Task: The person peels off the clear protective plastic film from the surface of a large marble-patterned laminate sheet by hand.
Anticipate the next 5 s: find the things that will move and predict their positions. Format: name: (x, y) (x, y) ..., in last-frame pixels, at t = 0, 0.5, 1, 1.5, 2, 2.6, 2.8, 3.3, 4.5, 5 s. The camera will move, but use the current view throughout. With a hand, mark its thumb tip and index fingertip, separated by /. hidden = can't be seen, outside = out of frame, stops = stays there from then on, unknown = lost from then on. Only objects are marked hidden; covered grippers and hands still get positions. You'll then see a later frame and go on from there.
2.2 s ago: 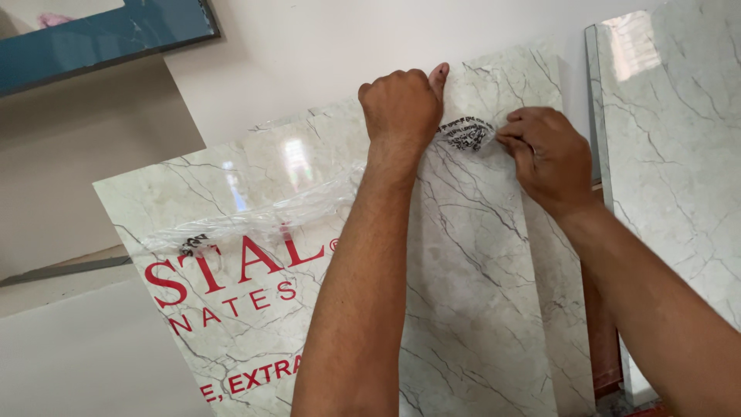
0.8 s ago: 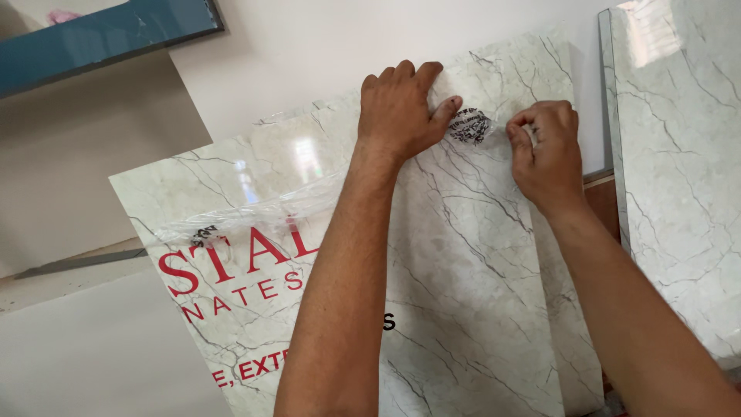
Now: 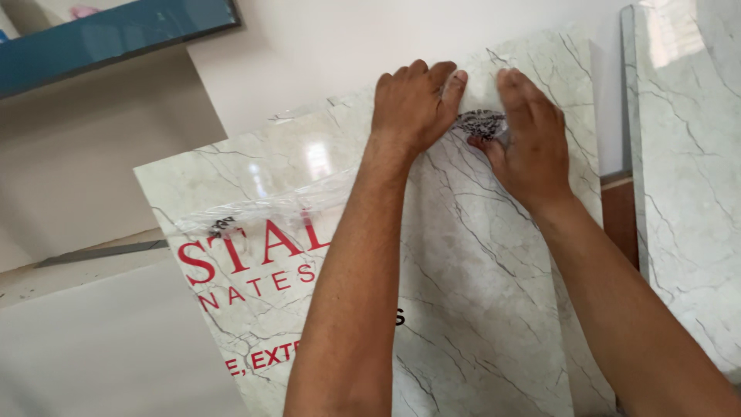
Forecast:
clear printed protective plastic film: (454, 162) (440, 175) (430, 185) (421, 184) (397, 201) (384, 217) (383, 210) (300, 225) (298, 252) (283, 252)
large marble-patterned laminate sheet: (365, 278) (373, 281) (379, 275) stops
left hand: (461, 77)/(451, 70) (448, 82)/(447, 71) (444, 98)/(432, 76) (403, 160)/(408, 147) (379, 195)/(367, 159) (344, 215)/(339, 200) (346, 223)/(342, 208) (271, 224)/(249, 189) (279, 265)/(276, 248) (215, 246)/(209, 226)
right hand: (481, 140)/(496, 94) (490, 168)/(471, 160) (468, 256)/(470, 238) (425, 186)/(437, 129) (428, 180)/(410, 178) (443, 196)/(422, 190) (427, 209)/(427, 191) (324, 228)/(308, 188) (321, 258)/(299, 248) (333, 248)/(315, 247)

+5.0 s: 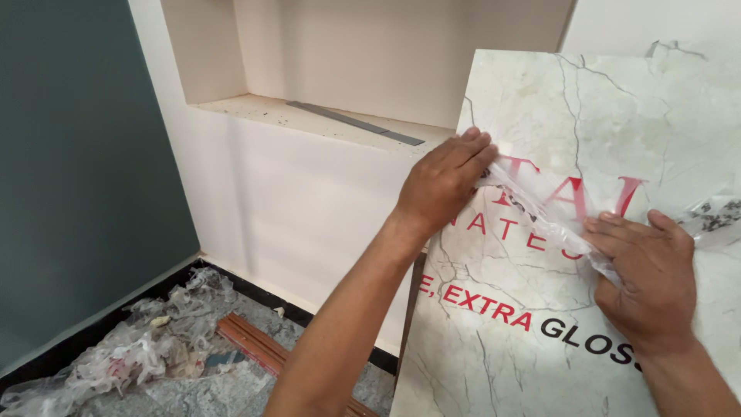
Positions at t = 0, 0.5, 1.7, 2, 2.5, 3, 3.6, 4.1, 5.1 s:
clear printed protective plastic film: (550, 220) (550, 232) (505, 242) (516, 254) (519, 242) (527, 224) (531, 229) (522, 244) (510, 275)
left hand: (477, 166)/(493, 143) (505, 243)/(497, 220) (494, 261)/(478, 246) (514, 269)/(500, 257) (449, 265)/(449, 252) (486, 313)/(485, 297) (439, 302)/(434, 284) (471, 352)/(469, 329) (462, 381)/(458, 371)
right hand: (609, 252)/(589, 238) (554, 259)/(599, 220) (488, 265)/(477, 208) (517, 254)/(494, 235) (519, 250)/(522, 243) (488, 290)/(453, 270) (479, 294)/(498, 286) (476, 327)/(444, 300) (465, 386)/(448, 335)

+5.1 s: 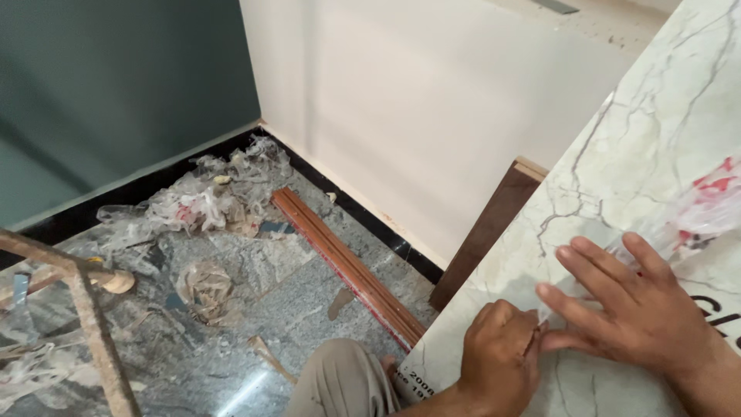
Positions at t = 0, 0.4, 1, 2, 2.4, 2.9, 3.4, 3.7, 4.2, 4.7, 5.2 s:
clear printed protective plastic film: (660, 237) (635, 257) (614, 274) (595, 288) (577, 291) (565, 306) (565, 308) (558, 303) (456, 359) (487, 358) (482, 365)
left hand: (541, 331)/(541, 320) (533, 345)/(499, 292) (489, 348)/(493, 335) (467, 330)/(466, 323) (467, 358)/(467, 350) (463, 378)/(452, 359) (438, 356)/(439, 348) (440, 399)/(442, 387) (411, 365)/(413, 348) (406, 408)/(406, 402) (404, 405)/(398, 375)
right hand: (549, 338)/(547, 282) (579, 316)/(559, 293) (558, 328)/(572, 308) (512, 340)/(503, 316) (522, 349)/(505, 331) (520, 373)/(525, 358) (497, 364)/(523, 349) (505, 354)/(520, 348) (486, 368)/(460, 341) (437, 397)/(432, 384) outside/(441, 412)

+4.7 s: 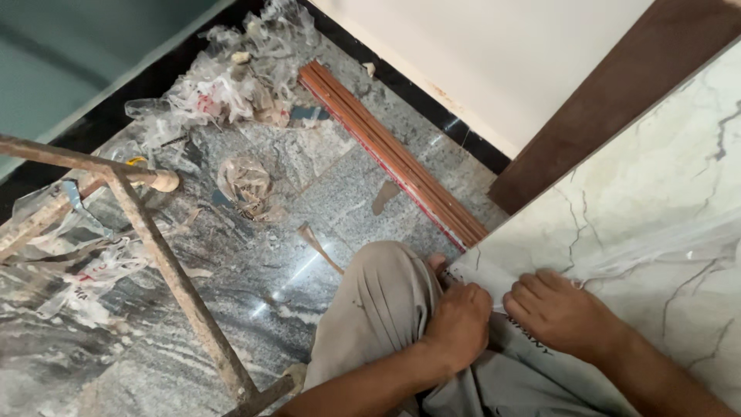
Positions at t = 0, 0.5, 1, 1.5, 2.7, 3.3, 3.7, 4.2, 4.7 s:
clear printed protective plastic film: (591, 272) (584, 280) (585, 278) (552, 294) (579, 291) (596, 237) (595, 257) (574, 243) (576, 258)
left hand: (482, 317)/(483, 312) (481, 315)/(473, 285) (481, 328)/(478, 319) (472, 331)/(463, 309) (516, 352)/(503, 358) (590, 317)/(565, 316) (595, 332)/(566, 328) (584, 323)/(562, 320) (599, 319)/(568, 318)
right hand: (524, 312)/(518, 299) (500, 337)/(531, 330) (494, 335)/(526, 325) (505, 322)/(484, 291) (514, 338)/(500, 310) (527, 335)/(536, 336) (525, 345)/(542, 353) (527, 338)/(534, 337) (555, 362)/(559, 364)

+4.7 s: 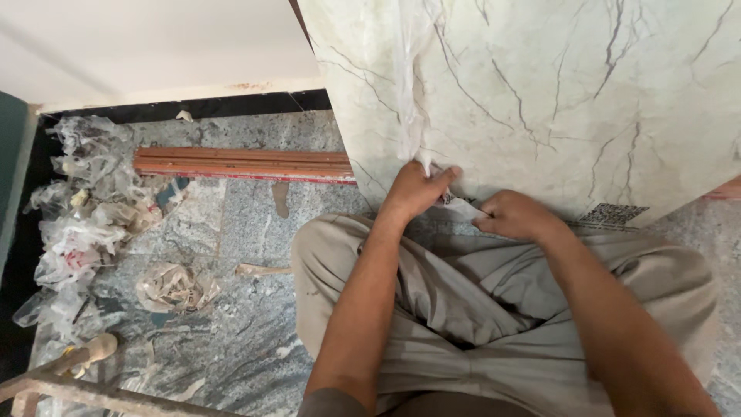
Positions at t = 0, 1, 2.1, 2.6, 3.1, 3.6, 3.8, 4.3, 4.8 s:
clear printed protective plastic film: (415, 139) (420, 156) (424, 159) (420, 169) (418, 174) (444, 182) (448, 185) (431, 195) (439, 191)
left hand: (456, 170)/(443, 189) (492, 200)/(490, 205) (527, 203)/(524, 214) (522, 218)/(522, 223) (524, 207)/(516, 219) (560, 219)/(558, 229) (559, 217)/(558, 229) (556, 218)/(548, 222) (562, 226)/(557, 233)
right hand: (477, 225)/(484, 223) (535, 220)/(552, 218) (521, 222)/(536, 222) (536, 227)/(544, 227) (564, 221)/(566, 223) (624, 239)/(641, 239) (605, 231)/(612, 232) (554, 227)/(552, 233) (566, 227)/(561, 229)

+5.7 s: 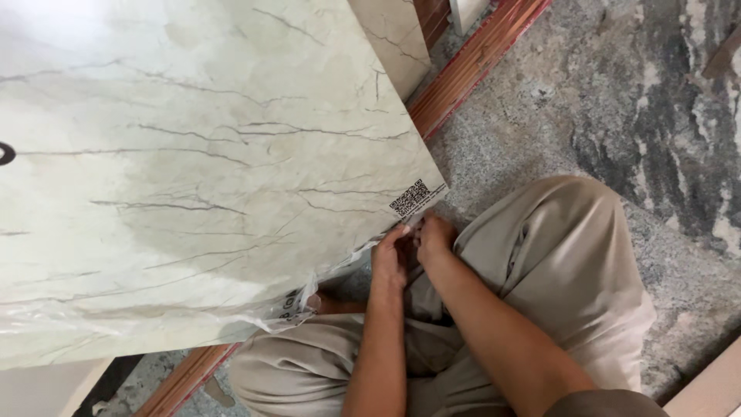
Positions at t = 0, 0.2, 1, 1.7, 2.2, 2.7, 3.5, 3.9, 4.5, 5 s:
left hand: (403, 227)/(409, 223) (403, 229)/(407, 225) (402, 226)/(405, 224) (400, 225)/(401, 227) (401, 224)/(402, 224) (403, 223)/(404, 226) (400, 221)/(403, 223) (399, 212)/(417, 225) (438, 185)/(432, 193) (433, 233)/(419, 241)
right hand: (425, 208)/(422, 217) (430, 208)/(427, 214) (441, 206)/(436, 211) (445, 192)/(440, 195) (451, 188)/(443, 192) (454, 187)/(450, 186) (445, 183)/(442, 186) (439, 210)/(436, 211) (439, 224)/(441, 216) (431, 178)/(440, 186)

